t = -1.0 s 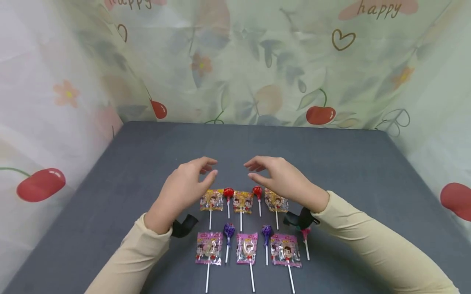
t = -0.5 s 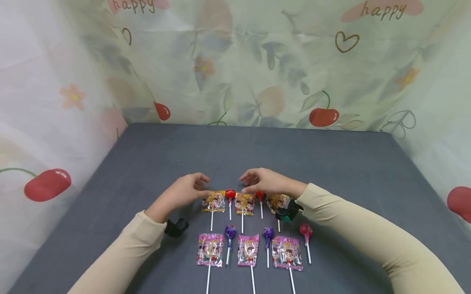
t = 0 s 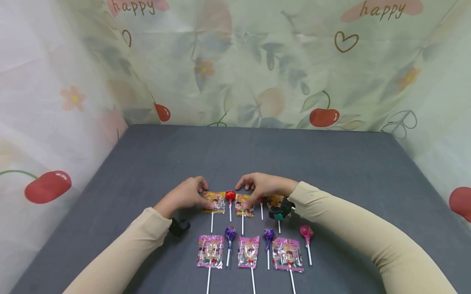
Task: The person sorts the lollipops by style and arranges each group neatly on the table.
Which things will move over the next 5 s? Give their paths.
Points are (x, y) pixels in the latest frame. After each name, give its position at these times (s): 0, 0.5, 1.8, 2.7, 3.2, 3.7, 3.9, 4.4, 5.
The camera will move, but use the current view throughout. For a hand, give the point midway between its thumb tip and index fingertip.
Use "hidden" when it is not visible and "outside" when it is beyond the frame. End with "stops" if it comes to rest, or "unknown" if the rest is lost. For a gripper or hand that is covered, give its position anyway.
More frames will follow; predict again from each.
orange-wrapped flat lollipop: (213, 204) (214, 204) (204, 167) (215, 165) stops
left hand: (212, 196) (214, 198) (206, 162) (213, 161) (212, 162) (212, 165) stops

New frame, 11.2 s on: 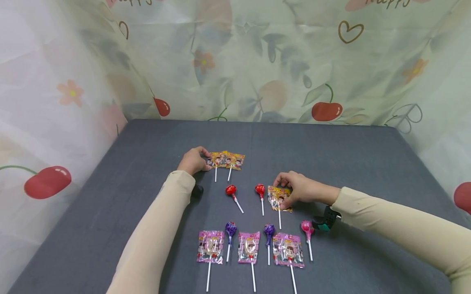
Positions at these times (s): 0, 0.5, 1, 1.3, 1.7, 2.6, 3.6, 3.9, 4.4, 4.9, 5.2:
orange-wrapped flat lollipop: (280, 200) (280, 193) (277, 187) (273, 167) (262, 151) (254, 161) (250, 162) stops
right hand: (276, 195) (278, 187) (273, 177) (271, 158) (262, 143) (255, 153) (253, 156) stops

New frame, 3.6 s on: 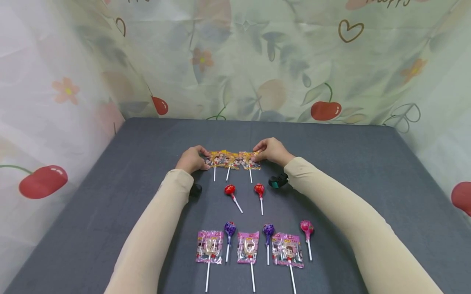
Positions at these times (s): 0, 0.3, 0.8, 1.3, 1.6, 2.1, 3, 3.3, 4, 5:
pink-wrapped flat lollipop: (288, 252) (288, 252) (288, 252) (288, 252) (288, 252) (288, 252) (288, 252) (288, 252) (287, 251) (286, 240)
right hand: (252, 155) (252, 156) (252, 156) (252, 156) (252, 155) (260, 138) (272, 206) (275, 225) (278, 237) (278, 230)

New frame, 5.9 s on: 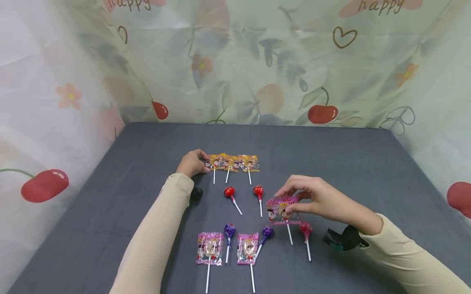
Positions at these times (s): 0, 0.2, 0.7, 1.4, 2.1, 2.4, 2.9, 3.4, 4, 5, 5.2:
pink-wrapped flat lollipop: (284, 212) (285, 192) (274, 162) (267, 162) stops
right hand: (279, 203) (282, 184) (274, 152) (265, 153) (266, 156) (267, 156) (267, 155) (267, 154) (256, 157) (242, 238) (242, 240)

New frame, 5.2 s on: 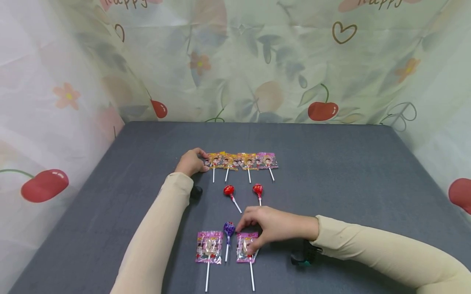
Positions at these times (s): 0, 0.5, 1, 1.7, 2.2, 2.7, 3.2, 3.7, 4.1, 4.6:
pink-wrapped flat lollipop: (248, 249) (248, 249) (247, 247) (244, 241) (255, 209) (274, 168) (283, 153) (286, 160) stops
right hand: (241, 239) (242, 240) (245, 241) (245, 234) (253, 199) (270, 159) (279, 145) (281, 152) stops

